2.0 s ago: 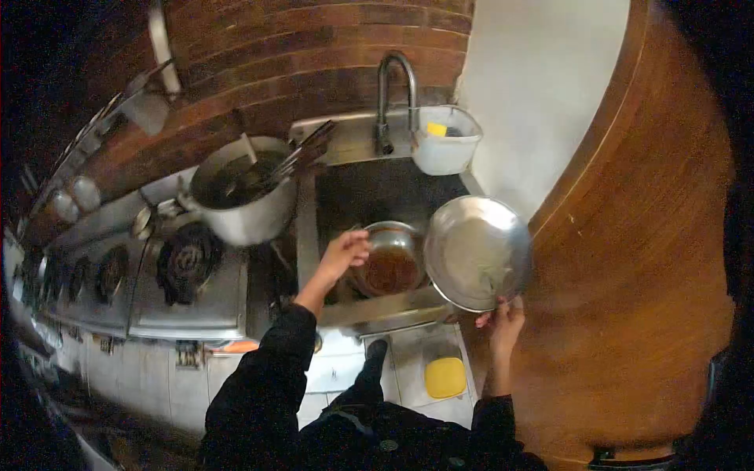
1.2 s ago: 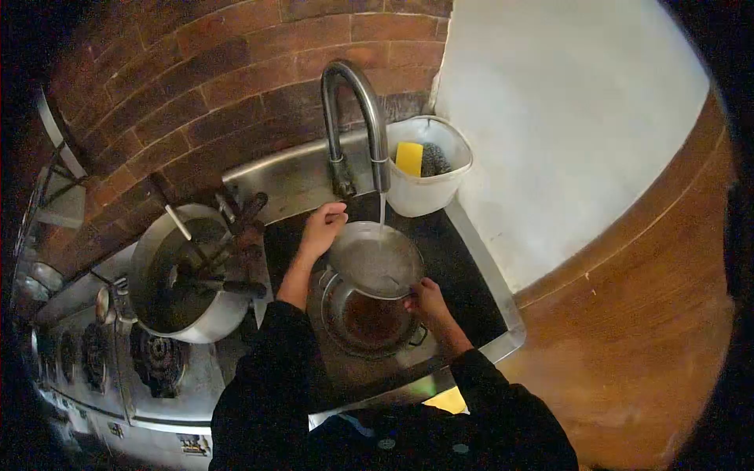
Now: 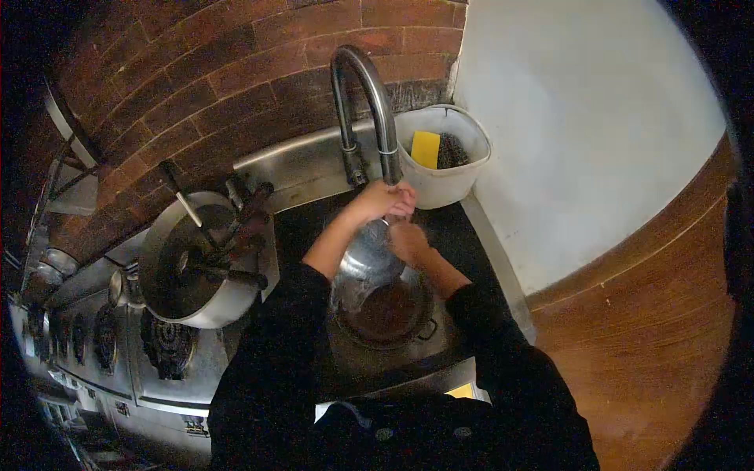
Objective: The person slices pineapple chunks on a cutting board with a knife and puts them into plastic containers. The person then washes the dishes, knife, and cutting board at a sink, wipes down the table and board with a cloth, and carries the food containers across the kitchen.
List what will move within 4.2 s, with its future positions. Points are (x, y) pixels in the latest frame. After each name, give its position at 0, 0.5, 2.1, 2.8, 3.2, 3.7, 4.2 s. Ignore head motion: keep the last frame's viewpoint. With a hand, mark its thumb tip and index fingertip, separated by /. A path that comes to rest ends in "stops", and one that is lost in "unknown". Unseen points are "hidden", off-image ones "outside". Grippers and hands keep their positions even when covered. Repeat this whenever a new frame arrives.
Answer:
round steel plate: (372, 253) (395, 253) hidden outside hidden hidden hidden
left hand: (406, 200)/(412, 194) (366, 173)/(365, 170) unknown
right hand: (395, 242)/(391, 230) (431, 278)/(430, 265) unknown

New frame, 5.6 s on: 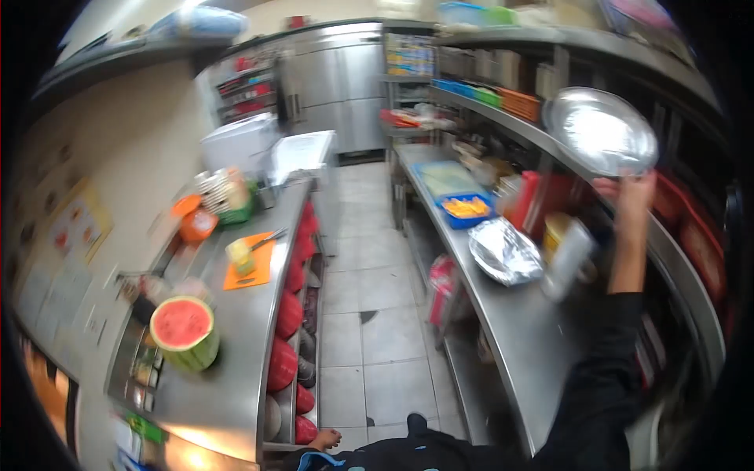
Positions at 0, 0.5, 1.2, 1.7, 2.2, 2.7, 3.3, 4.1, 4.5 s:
plastic container of pineapple chunks: (242, 256) (242, 256) (242, 256) (242, 256) (239, 261) (240, 267) (233, 301) (234, 312) (234, 312)
steel kitchen knife: (269, 239) (269, 239) (269, 239) (269, 239) (244, 246) (260, 250) (260, 250) (259, 227) (275, 195)
grey cloth: hidden (296, 178) (296, 178) (296, 178) (296, 178) (296, 178) (293, 179) (282, 197) (271, 185)

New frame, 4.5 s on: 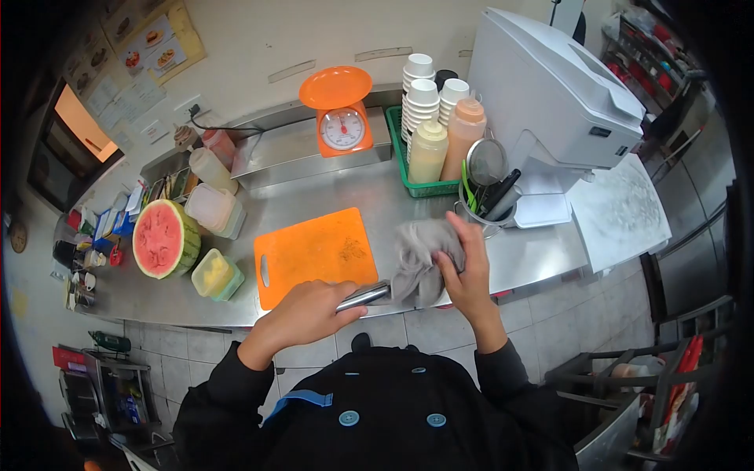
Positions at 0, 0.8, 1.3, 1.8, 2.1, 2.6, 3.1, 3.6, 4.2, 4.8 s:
steel kitchen knife: (379, 292) (467, 184) (503, 155) stops
grey cloth: (422, 259) (579, 251) (459, 238) (344, 81) (333, 111) (355, 195) (396, 353) (488, 383) (467, 331) (477, 324)
orange kitchen scale: (343, 128) (343, 128) (343, 128) (343, 128) (343, 128) (348, 144) (493, 261) (509, 337) (474, 310) (480, 302)
orange scale tray: (336, 87) (336, 87) (336, 87) (330, 94) (331, 86) (350, 104) (488, 316) (500, 342) (478, 289) hidden
left hand: (365, 312)/(356, 297) (437, 185)/(439, 171) (354, 105)/(341, 90) (301, 90)/(309, 97) (300, 89)/(309, 98) (333, 106)/(337, 104) (471, 267)/(477, 234) (493, 337)/(496, 330) (466, 314)/(476, 300) (478, 310)/(481, 294)
right hand: (427, 265)/(436, 226) (585, 262)/(591, 250) (495, 215)/(508, 195) (335, 88)/(334, 73) (333, 95)/(320, 98) (355, 159)/(359, 164) (487, 332)/(481, 325) (505, 361)/(500, 359) (483, 316)/(476, 314) (484, 310)/(480, 310)

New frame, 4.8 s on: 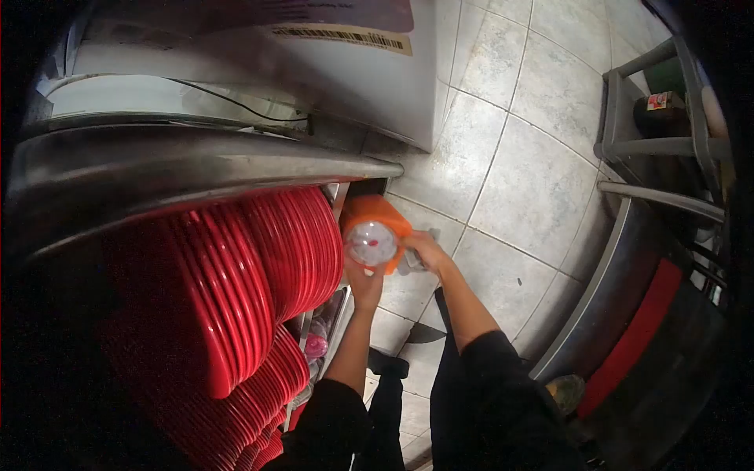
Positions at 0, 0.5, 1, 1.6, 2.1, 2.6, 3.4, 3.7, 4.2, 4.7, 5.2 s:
grey cloth: (417, 254) (410, 288) (476, 433) outside outside outside outside outside hidden hidden (95, 433)
left hand: (380, 265)/(352, 241) (393, 424)/(392, 413) outside unknown
right hand: (395, 241)/(393, 239) (397, 302)/(420, 273) (482, 434)/(485, 424) outside unknown

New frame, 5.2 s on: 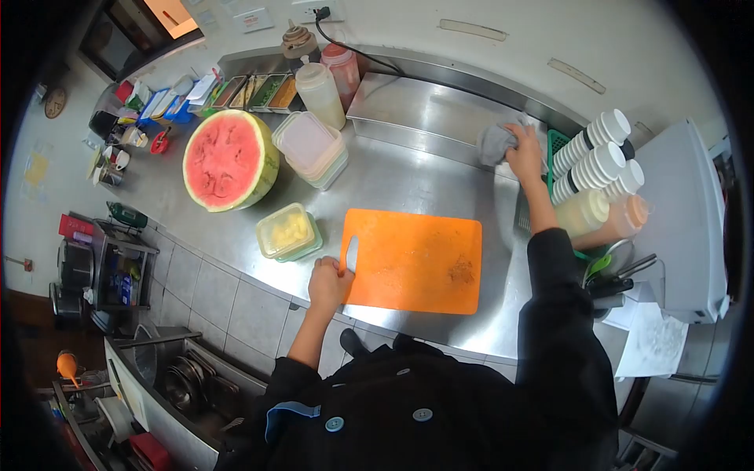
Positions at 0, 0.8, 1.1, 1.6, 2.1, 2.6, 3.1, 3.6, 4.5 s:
plastic container of pineapple chunks: (289, 233) (289, 233) (289, 233) (289, 233) (289, 233) (372, 213) (503, 194) stops
grey cloth: (498, 144) (529, 275) (417, 176) (530, 327) (278, 287) (295, 270) (366, 183) (283, 257) (534, 334)
orange cutting board: (411, 261) (384, 272) (204, 218) (188, 242) (162, 285) (161, 284) (160, 282) (144, 311) (301, 202)
left hand: (345, 274)/(336, 271) (279, 323)/(285, 297) (142, 350)/(138, 316) (141, 346)/(141, 319) (138, 378)/(134, 353) unknown
right hand: (511, 151)/(504, 126) (488, 263)/(513, 242) (385, 180)/(389, 156) (501, 318)/(525, 306) (265, 325)/(247, 311) (320, 250)/(325, 217) (355, 177)/(362, 156) (251, 265)/(243, 248) (566, 352)/(582, 347)

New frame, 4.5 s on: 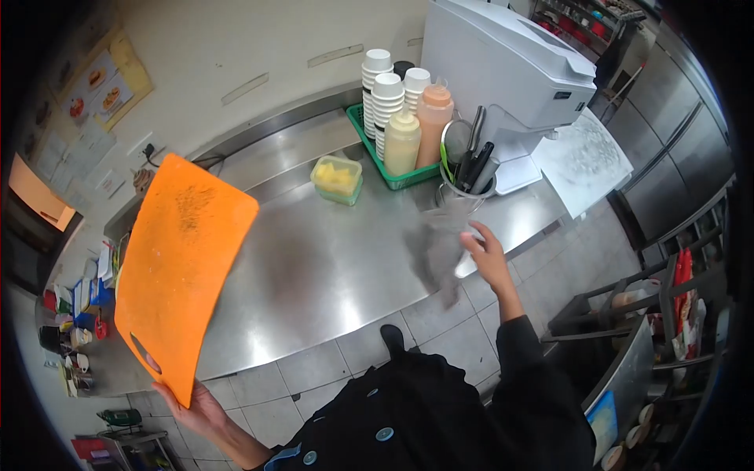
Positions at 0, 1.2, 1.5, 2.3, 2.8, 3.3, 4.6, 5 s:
steel kitchen knife: (475, 135) (217, 346) (114, 409) (98, 446) outside hidden outside hidden
grey cloth: (442, 247) (241, 381) hidden hidden hidden hidden hidden hidden
orange cutting board: (180, 268) outside (106, 470) hidden hidden hidden hidden hidden
left hand: (156, 389)/(151, 361) outside unknown
right hand: (472, 233)/(487, 219) (195, 336)/(203, 318) (112, 408)/(109, 400) (96, 446)/(97, 444) outside unknown

